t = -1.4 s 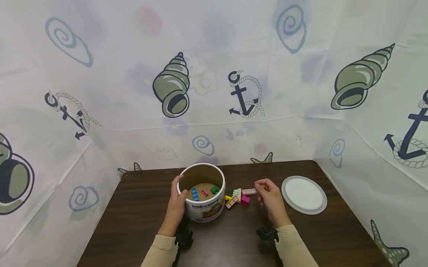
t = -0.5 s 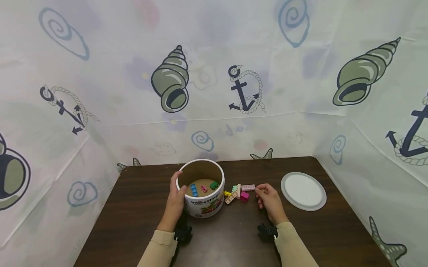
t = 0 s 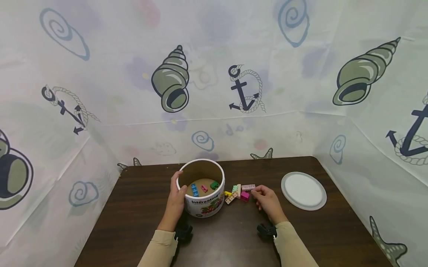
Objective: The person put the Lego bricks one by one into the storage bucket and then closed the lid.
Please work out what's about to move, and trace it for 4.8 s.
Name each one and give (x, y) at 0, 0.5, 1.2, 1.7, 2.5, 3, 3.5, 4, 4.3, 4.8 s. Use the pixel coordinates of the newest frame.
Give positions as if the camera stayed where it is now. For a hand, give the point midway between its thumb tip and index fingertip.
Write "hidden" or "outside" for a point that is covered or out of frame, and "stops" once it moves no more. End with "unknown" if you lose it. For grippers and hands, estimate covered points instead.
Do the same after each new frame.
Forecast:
magenta square brick: (245, 196) (244, 195) (246, 195) (249, 192) (252, 188) (244, 182) (228, 180) (189, 190) stops
right hand: (246, 191) (240, 193) (240, 196) (244, 191) (247, 185) (242, 179) (226, 177) (212, 179) (214, 180) (222, 181)

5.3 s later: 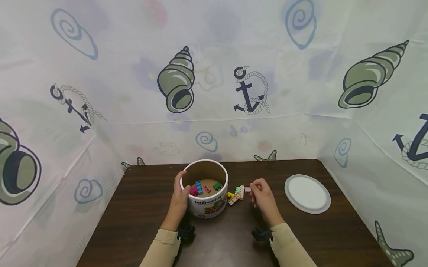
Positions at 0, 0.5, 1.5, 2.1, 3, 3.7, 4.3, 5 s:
long light pink brick: (249, 190) (249, 190) (250, 194) (250, 195) (249, 193) (251, 182) (222, 172) (210, 190)
right hand: (245, 185) (251, 189) (245, 192) (243, 197) (244, 194) (246, 183) (218, 173) (221, 174)

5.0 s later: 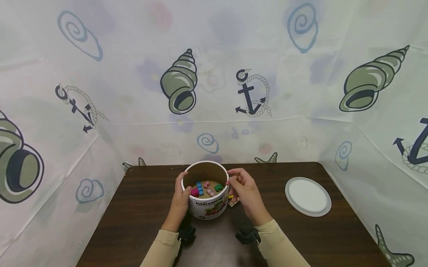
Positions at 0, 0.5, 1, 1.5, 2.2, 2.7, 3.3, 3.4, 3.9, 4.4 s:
right hand: (223, 176) (232, 180) (244, 186) (242, 192) (235, 194) (233, 195) stops

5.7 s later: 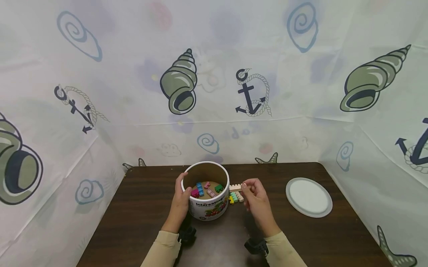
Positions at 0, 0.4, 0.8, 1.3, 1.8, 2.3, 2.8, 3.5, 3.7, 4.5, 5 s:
long beige brick: (235, 187) (218, 187) (210, 189) stops
long beige brick: (239, 197) (239, 197) (239, 197) (239, 197) (239, 197) (239, 197) (239, 197) (238, 191) (239, 191) (249, 187) (247, 184)
right hand: (237, 184) (220, 185) (219, 183) (230, 182) (234, 181) (241, 192) (237, 194) (235, 197) (235, 196) (240, 194) (240, 191)

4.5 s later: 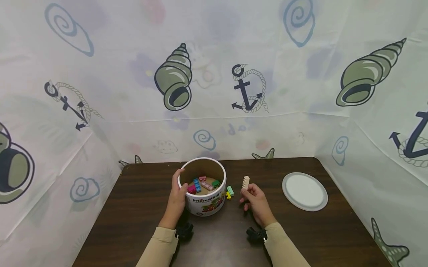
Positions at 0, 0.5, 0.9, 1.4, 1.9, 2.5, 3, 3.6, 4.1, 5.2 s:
long beige brick: (245, 183) (243, 180) (234, 171) (206, 166) (209, 186) stops
mint green brick: (230, 191) (230, 191) (230, 191) (230, 191) (230, 191) (230, 191) (230, 191) (232, 190) (233, 189) (197, 149)
right hand: (237, 190) (236, 187) (226, 179) (206, 172) (209, 172) (233, 179) (225, 190) (225, 191) (226, 190) (188, 151)

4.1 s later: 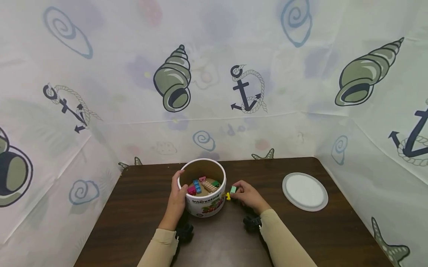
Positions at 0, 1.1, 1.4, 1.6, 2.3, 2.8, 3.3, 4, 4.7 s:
mint green brick: (233, 190) (196, 150) (198, 151) (202, 194) stops
right hand: (226, 191) (187, 152) (187, 152) (187, 150) (203, 155) (226, 169) (224, 186) (218, 198) (224, 190)

